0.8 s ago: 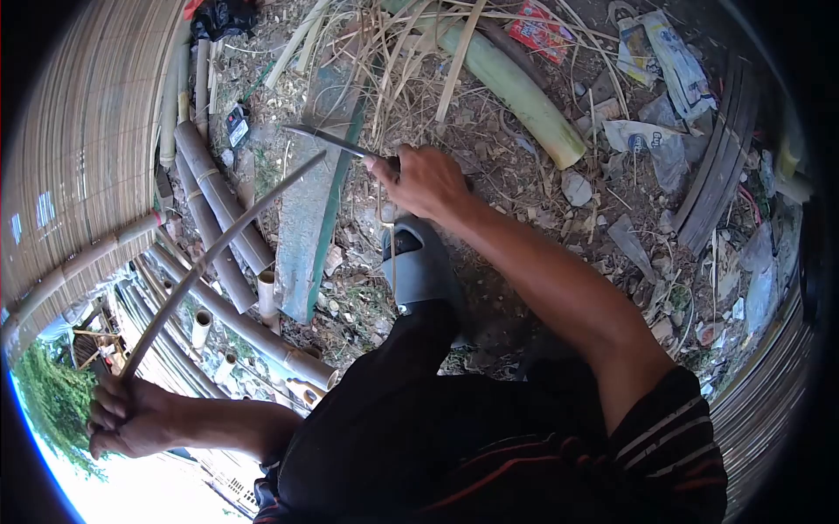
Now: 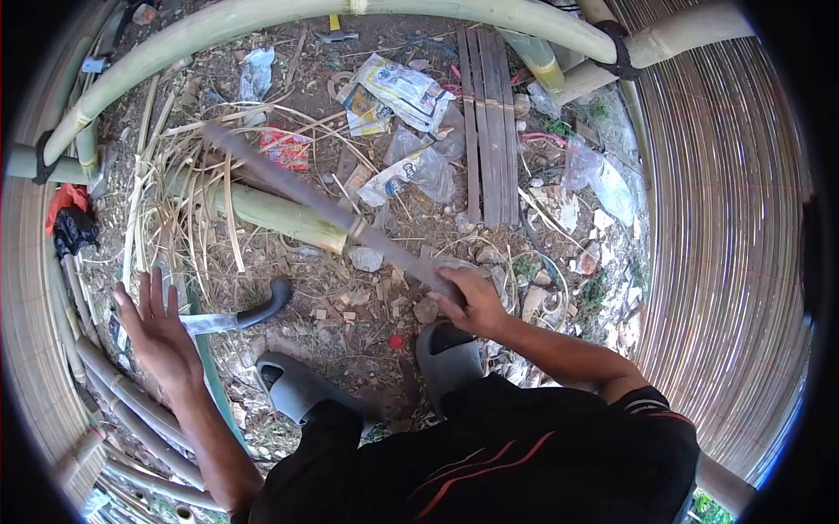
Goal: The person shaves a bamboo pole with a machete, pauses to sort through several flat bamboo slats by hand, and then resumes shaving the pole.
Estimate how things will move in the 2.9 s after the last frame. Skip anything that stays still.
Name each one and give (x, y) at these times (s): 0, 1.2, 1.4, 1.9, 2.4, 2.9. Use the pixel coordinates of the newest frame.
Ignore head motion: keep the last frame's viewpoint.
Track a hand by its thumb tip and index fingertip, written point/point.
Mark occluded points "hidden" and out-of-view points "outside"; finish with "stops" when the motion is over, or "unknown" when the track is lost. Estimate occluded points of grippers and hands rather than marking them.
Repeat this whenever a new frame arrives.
flat brown bamboo slat: (338, 217) (462, 119) (461, 115) (464, 115) (462, 131) (462, 131)
left hand: (113, 306)/(133, 279) (137, 511)/(121, 495) (142, 511)/(131, 497) (152, 516)/(146, 506) (142, 517)/(128, 497) (100, 355)/(97, 348)
right hand: (437, 295)/(441, 266) (462, 177)/(478, 164) (463, 179)/(478, 166) (467, 179)/(477, 173) (372, 315)/(372, 300) (375, 307)/(375, 297)

